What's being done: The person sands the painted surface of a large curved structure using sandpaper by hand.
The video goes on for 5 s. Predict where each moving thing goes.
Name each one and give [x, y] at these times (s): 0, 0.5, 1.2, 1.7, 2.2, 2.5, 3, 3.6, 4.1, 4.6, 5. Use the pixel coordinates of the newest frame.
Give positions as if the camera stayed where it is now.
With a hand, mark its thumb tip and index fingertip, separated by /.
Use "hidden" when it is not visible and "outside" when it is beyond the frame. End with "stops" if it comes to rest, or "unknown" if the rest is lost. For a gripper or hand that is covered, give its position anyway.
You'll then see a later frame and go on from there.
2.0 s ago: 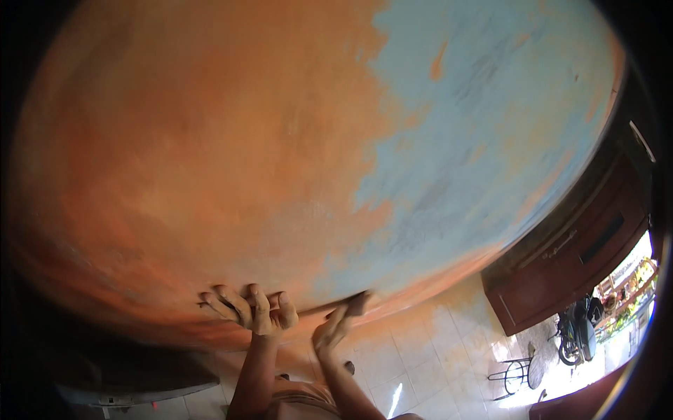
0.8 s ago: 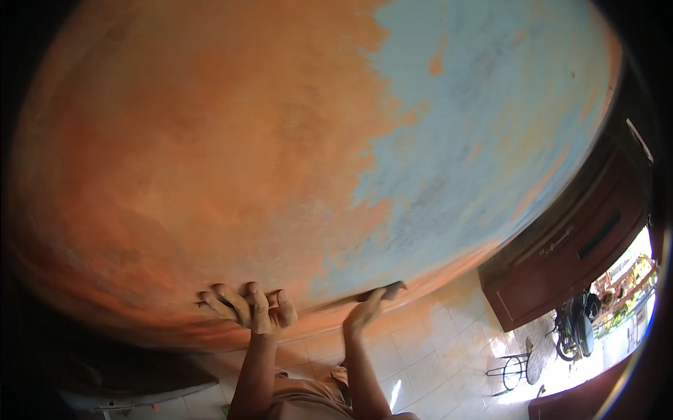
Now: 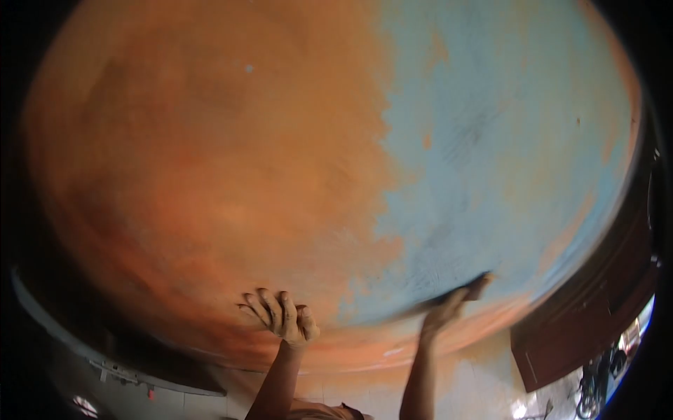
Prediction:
tan folded sandpaper sheet: [475, 288] [566, 177] [487, 208] [550, 109] [582, 36] outside outside outside outside outside outside
left hand: [302, 313]/[283, 289] [353, 232]/[321, 182] [406, 160]/[408, 89] [379, 187]/[369, 116] unknown
right hand: [454, 291]/[469, 277] [550, 184]/[562, 165] [484, 224]/[482, 210] [533, 128]/[537, 99] [576, 23]/[571, 12] outside outside outside outside outside outside

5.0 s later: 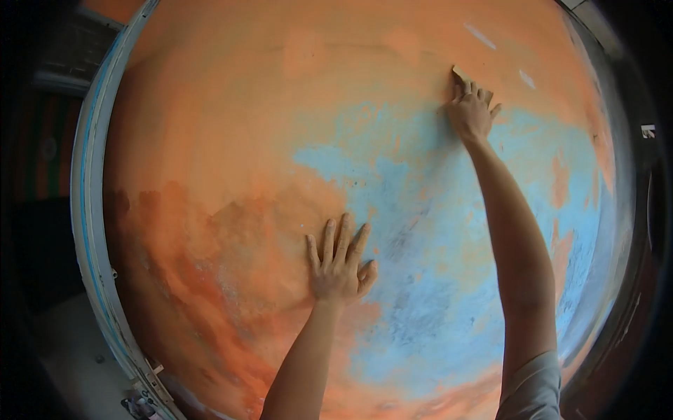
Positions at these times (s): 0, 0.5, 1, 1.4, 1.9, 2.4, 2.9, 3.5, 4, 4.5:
tan folded sandpaper sheet: [469, 87] [424, 100] [468, 89] [447, 93] [450, 96] [436, 96] [472, 92] [449, 95] [411, 108] [387, 118]
right hand: [450, 92]/[453, 83] [421, 111]/[416, 92] [450, 88]/[447, 83] [432, 96]/[431, 87] [438, 98]/[431, 87] [431, 102]/[426, 88] [456, 96]/[449, 77] [446, 103]/[443, 94] [415, 126]/[398, 104] [399, 135]/[378, 116]

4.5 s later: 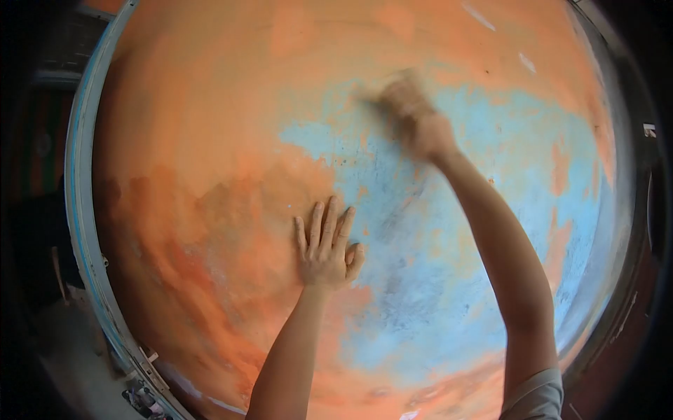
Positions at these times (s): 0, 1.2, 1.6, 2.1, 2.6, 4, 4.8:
tan folded sandpaper sheet: [393, 98] [418, 123] [404, 211] [450, 167] [394, 254] [384, 237] [454, 237]
left hand: [360, 242]/[350, 209] [364, 244]/[350, 212] [374, 253]/[351, 214] [387, 276]/[381, 231] [385, 271]/[359, 218] [389, 261]/[398, 225] [454, 254]/[466, 234]
right hand: [406, 116]/[384, 95] [427, 150]/[417, 123] [417, 229]/[406, 206] [447, 193]/[448, 168] [412, 262]/[397, 241] [472, 207]/[478, 176] [522, 219]/[536, 196]

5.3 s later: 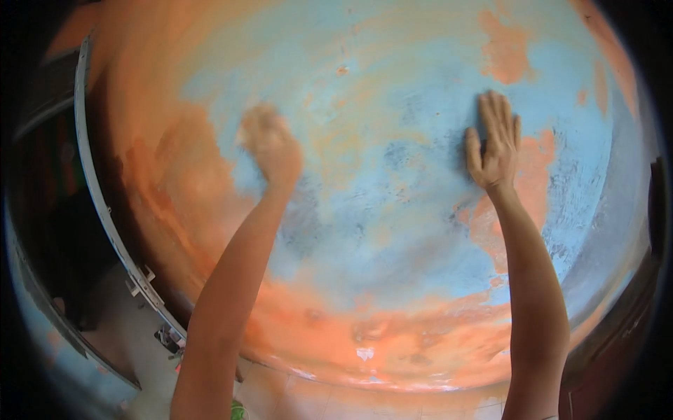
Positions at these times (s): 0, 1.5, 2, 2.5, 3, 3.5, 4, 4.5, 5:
tan folded sandpaper sheet: [263, 127] [286, 104] [396, 168] [352, 117] [330, 93] [399, 162] [335, 94] [285, 77] [378, 153]
left hand: [289, 120]/[279, 104] [323, 104]/[321, 83] [385, 150]/[391, 142] [368, 139]/[381, 125] [357, 102]/[356, 83] [402, 156]/[419, 143] [347, 113]/[360, 96] [319, 80]/[315, 59] [371, 138]/[385, 119]
right hand: [463, 131]/[476, 98] [504, 127]/[526, 113] [503, 128]/[526, 113] [505, 130]/[526, 114] [507, 131]/[529, 118] [504, 128]/[526, 113] stops

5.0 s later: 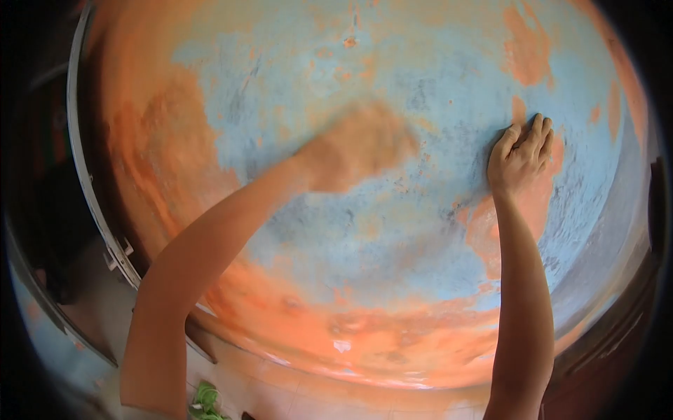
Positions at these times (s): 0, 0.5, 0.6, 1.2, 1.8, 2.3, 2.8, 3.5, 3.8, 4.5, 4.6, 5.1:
tan folded sandpaper sheet: [382, 133] [353, 77] [341, 63] [338, 52] [354, 57] [369, 109] [345, 50] [363, 74] [364, 102] [362, 95] [351, 67] [354, 118]
left hand: [376, 117]/[393, 98] [361, 101]/[377, 84] [362, 82]/[376, 63] [365, 89]/[380, 68] [371, 100]/[390, 93] [361, 141]/[384, 137] [360, 76]/[369, 62] [389, 111]/[394, 90] [387, 133]/[391, 107] [385, 125]/[387, 100] [380, 92]/[374, 72] [371, 138]/[372, 111]

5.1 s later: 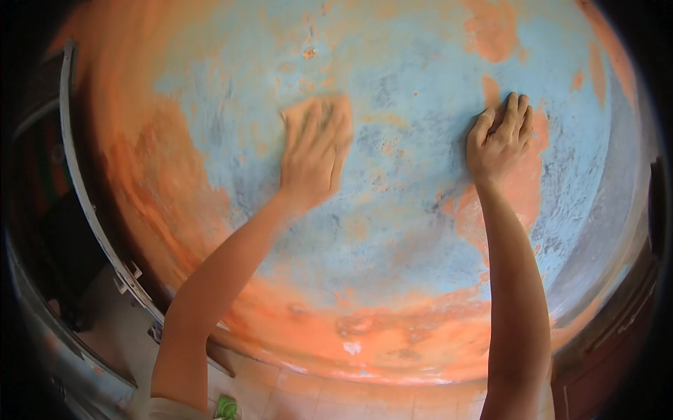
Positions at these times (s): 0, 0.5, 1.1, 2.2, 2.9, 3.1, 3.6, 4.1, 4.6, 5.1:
tan folded sandpaper sheet: [318, 124] [339, 132] [389, 141] [307, 152] [265, 97] [346, 205] [351, 124] [291, 111] [388, 196] [353, 118]
left hand: [337, 140]/[335, 114] [362, 153]/[364, 129] [404, 172]/[412, 152] [320, 172]/[334, 149] [305, 125]/[305, 98] [351, 230]/[368, 215] [368, 149]/[379, 120] [327, 142]/[337, 120] [393, 220]/[416, 205] [371, 143]/[381, 122]

